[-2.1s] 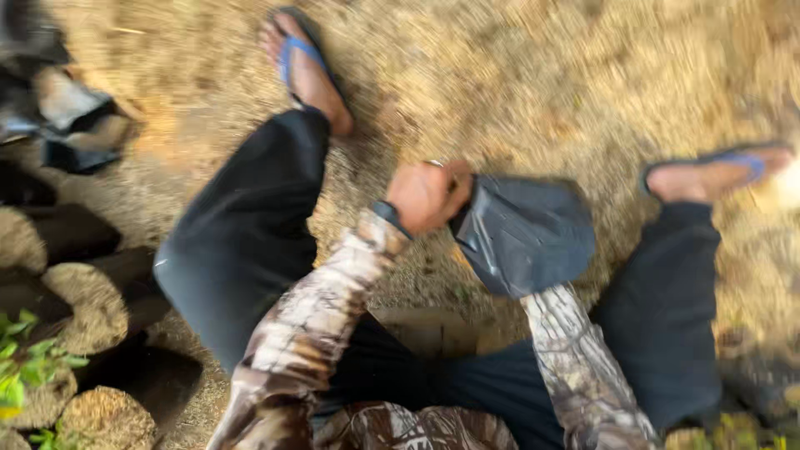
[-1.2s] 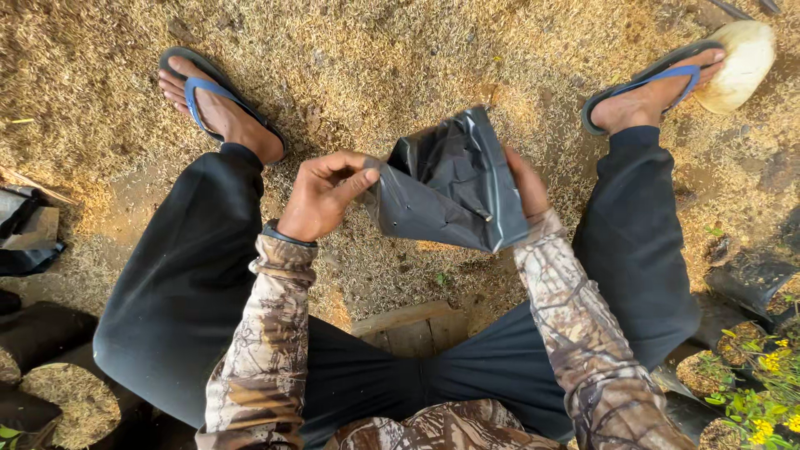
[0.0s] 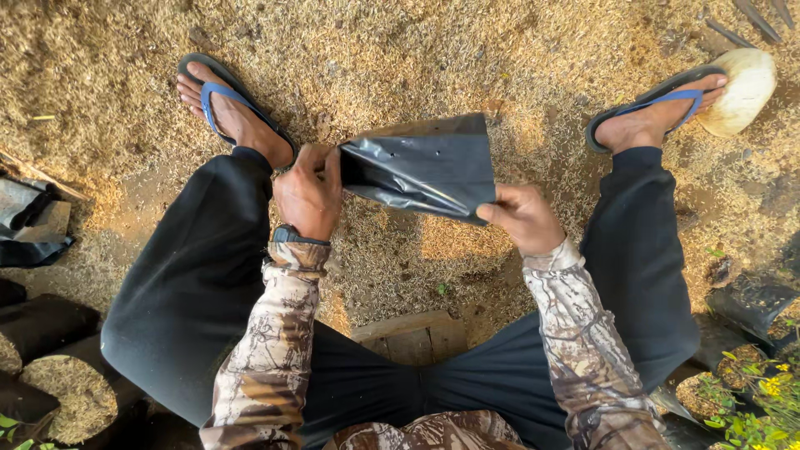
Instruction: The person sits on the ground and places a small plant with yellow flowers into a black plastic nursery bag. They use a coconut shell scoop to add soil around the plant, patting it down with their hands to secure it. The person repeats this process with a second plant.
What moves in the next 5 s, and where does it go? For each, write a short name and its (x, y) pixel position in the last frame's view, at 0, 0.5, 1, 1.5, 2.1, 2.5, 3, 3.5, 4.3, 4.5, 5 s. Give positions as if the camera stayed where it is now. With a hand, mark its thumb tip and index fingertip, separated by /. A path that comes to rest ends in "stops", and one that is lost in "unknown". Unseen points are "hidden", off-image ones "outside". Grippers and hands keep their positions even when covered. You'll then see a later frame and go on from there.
large black plastic nursery bag: (422, 169) (503, 225) (447, 209) (426, 237) (381, 230) (344, 173) (351, 174) (343, 166) (331, 159) (329, 153) (389, 177)
cream-colored scoop: (739, 91) (739, 91) (739, 91) (739, 91) (708, 81) (487, 216) (478, 214) (448, 249) (480, 81) (439, 133) (489, 103)
left hand: (338, 150)/(333, 153) (414, 208)/(426, 180) (428, 223)/(411, 198) (425, 256)/(415, 235) (352, 213)/(355, 191) (294, 183)/(298, 154) (302, 175)/(303, 146) (297, 171)/(296, 141) (281, 165)/(275, 134) (269, 165)/(266, 134) (340, 182)/(334, 157)
right hand: (479, 208)/(472, 202) (473, 189)/(460, 196) (442, 215)/(441, 221) (741, 115)/(786, 109) (697, 83)/(712, 69) (485, 162)/(505, 152) (496, 210)/(506, 210) (475, 262)/(474, 221) (488, 104)/(514, 84) (434, 165)/(457, 148) (481, 145)/(529, 104)

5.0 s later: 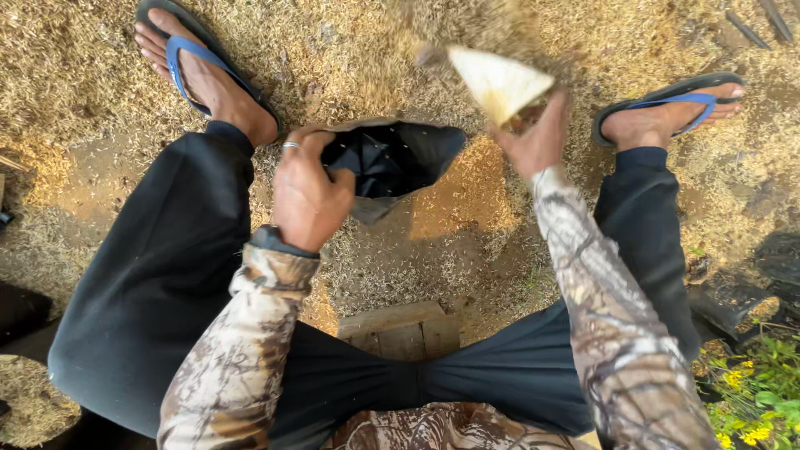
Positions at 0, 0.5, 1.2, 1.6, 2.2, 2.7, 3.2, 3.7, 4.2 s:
large black plastic nursery bag: (388, 165) (401, 208) (396, 201) (409, 198) (415, 198) (424, 195) (390, 200) stops
cream-colored scoop: (500, 85) (466, 154) (463, 155) (512, 167) (502, 85) (514, 157) (439, 209) (524, 168) (473, 112)
left hand: (332, 169)/(327, 139) (361, 215)/(354, 169) (364, 218)/(354, 168) (367, 217)/(362, 166) (376, 213)/(372, 156) (393, 209)/(387, 154) (376, 218)/(378, 163) (363, 218)/(372, 162) (360, 212)/(373, 163)
right hand: (483, 129)/(538, 88) (472, 195)/(512, 145) (486, 174)/(501, 163) (523, 186)/(532, 184) (518, 111)/(516, 108) (555, 159)/(547, 154) (448, 197)/(462, 176) (552, 168)/(554, 158) (492, 119)/(499, 102)

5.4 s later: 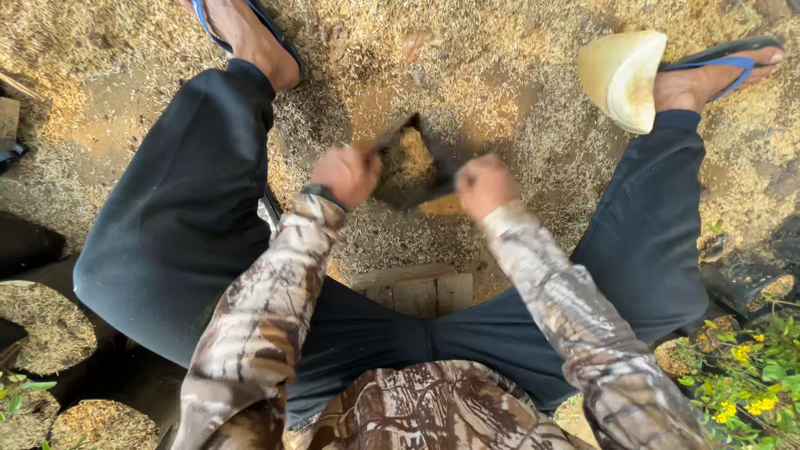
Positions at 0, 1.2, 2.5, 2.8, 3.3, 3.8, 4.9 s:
large black plastic nursery bag: (410, 164) (405, 145) (384, 128) (385, 123) (408, 136) (403, 136) (391, 129)
small plant with yellow flowers: hidden hidden hidden hidden hidden (697, 398) (638, 160)
small worn black nursery bag: hidden hidden hidden hidden (680, 356) (680, 356) (526, 167)
left hand: (375, 153)/(366, 159) (376, 158)/(362, 169) (403, 204)/(394, 206) (394, 193)/(396, 189) (398, 202)/(393, 179) (393, 171)/(381, 157) (548, 128)/(530, 108)
right hand: (456, 179)/(465, 187) (421, 193)/(424, 188) (403, 154)/(397, 151) (394, 167)/(390, 164) (726, 200)/(722, 190) (654, 367)/(629, 361) (647, 132)/(636, 125)

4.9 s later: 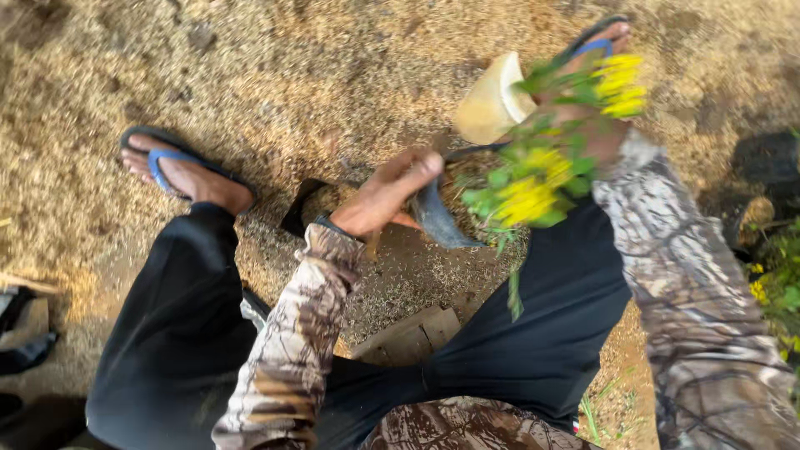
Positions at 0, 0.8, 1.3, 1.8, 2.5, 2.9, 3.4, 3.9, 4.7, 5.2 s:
small plant with yellow flowers: (556, 156) (408, 108) (409, 95) (445, 95) (465, 120) (394, 84) (283, 108) (488, 92) (379, 153) (379, 176)
small worn black nursery bag: (456, 200) (382, 178) (377, 173) (376, 169) (375, 173) (321, 156) (231, 178) (440, 170) (444, 145) (443, 166)
small green weed with roots: hidden (405, 163) (424, 143) (400, 164) (420, 159) (500, 122) (329, 227) stops
left hand: (428, 172)/(425, 158) (364, 177)/(351, 169) (369, 177)/(342, 171) (370, 183)/(333, 179) (371, 189)/(329, 177) (302, 174)/(277, 166) (217, 194)/(205, 180) (409, 211)/(371, 170) (392, 133)/(427, 123) (393, 142)/(425, 144)
right hand: (531, 137)/(523, 135) (455, 142)/(454, 136) (404, 159)/(406, 152) (400, 179)/(400, 164) (410, 164)/(409, 155) (491, 126)/(490, 121) (363, 193)/(363, 176) (472, 157)/(436, 149) (472, 174)/(476, 136) (461, 170)/(457, 159)

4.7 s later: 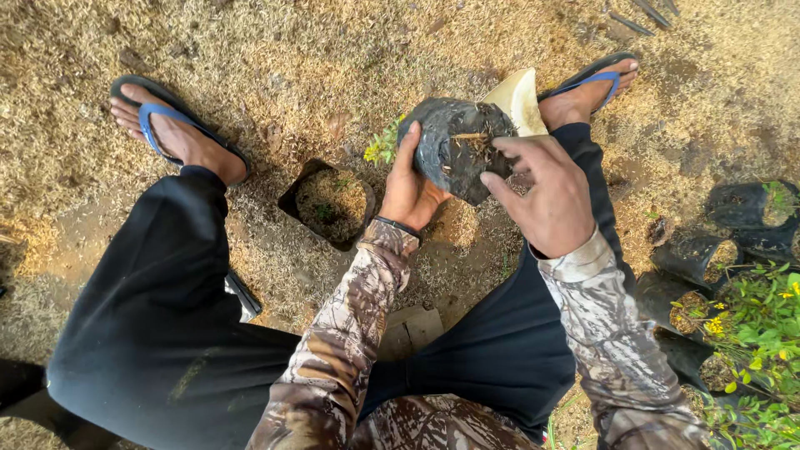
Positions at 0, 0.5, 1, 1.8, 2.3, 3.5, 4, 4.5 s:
small plant with yellow flowers: (385, 145) (367, 170) (416, 216) (326, 207) (378, 170) (284, 134) (368, 154) (324, 199)
small worn black nursery bag: (458, 148) (450, 169) (447, 157) (457, 142) hidden hidden hidden hidden
left hand: (411, 126)/(446, 122) (410, 136)/(438, 143) (389, 123)/(445, 126) (387, 129)/(427, 121) (398, 135)/(413, 130) (445, 152)/(399, 97) (282, 165)/(301, 166) (291, 181)/(315, 178)
right hand: (491, 180)/(501, 143) (477, 174)/(477, 163) (485, 147)/(491, 145) (493, 128)/(500, 121) unknown

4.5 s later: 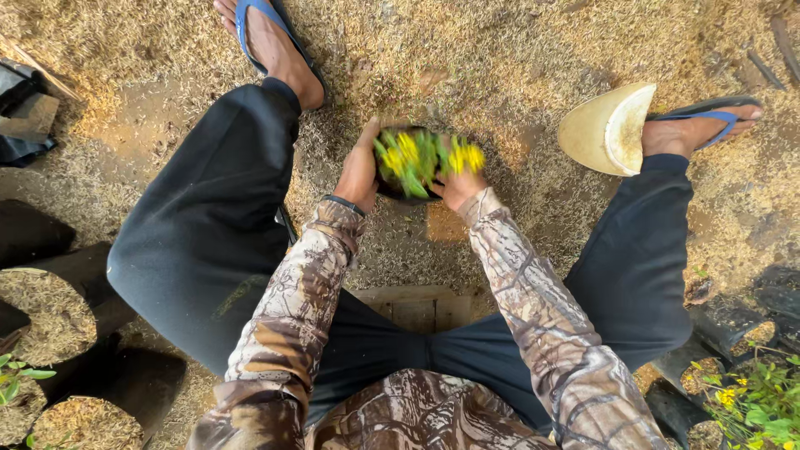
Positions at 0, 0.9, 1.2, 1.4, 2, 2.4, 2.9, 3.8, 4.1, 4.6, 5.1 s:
large black plastic nursery bag: (406, 169) (405, 155) (410, 152) (419, 160) (421, 156) (412, 157) (412, 160) (404, 150) (393, 154) stops
cream-colored scoop: (608, 129) (608, 129) (608, 129) (608, 129) (575, 123) (593, 96) (562, 65) (510, 106) (487, 137) (416, 117) (550, 133)
small plant with yellow flowers: (421, 159) (413, 185) (417, 181) (421, 167) (421, 167) (421, 167) (421, 167) (421, 167) (434, 204) (434, 212) (418, 188)
left hand: (371, 124)/(389, 128) (383, 122)/(402, 140) (383, 115)/(409, 141) (373, 123)/(396, 138) (391, 141)/(392, 137) (383, 147)/(367, 119) (379, 142)/(375, 137) (418, 197)/(416, 142) (431, 214)/(430, 178) (420, 219)/(433, 182) (411, 199)/(409, 165)
right hand: (442, 133)/(428, 138) (424, 157)/(418, 155) (417, 180)/(415, 150) (489, 166)/(486, 145) (566, 148)/(580, 141) (580, 141)/(617, 116) (553, 120)/(592, 90) (521, 126)/(521, 110) (527, 147)/(527, 119) (459, 159)/(465, 65) (566, 153)/(582, 129)

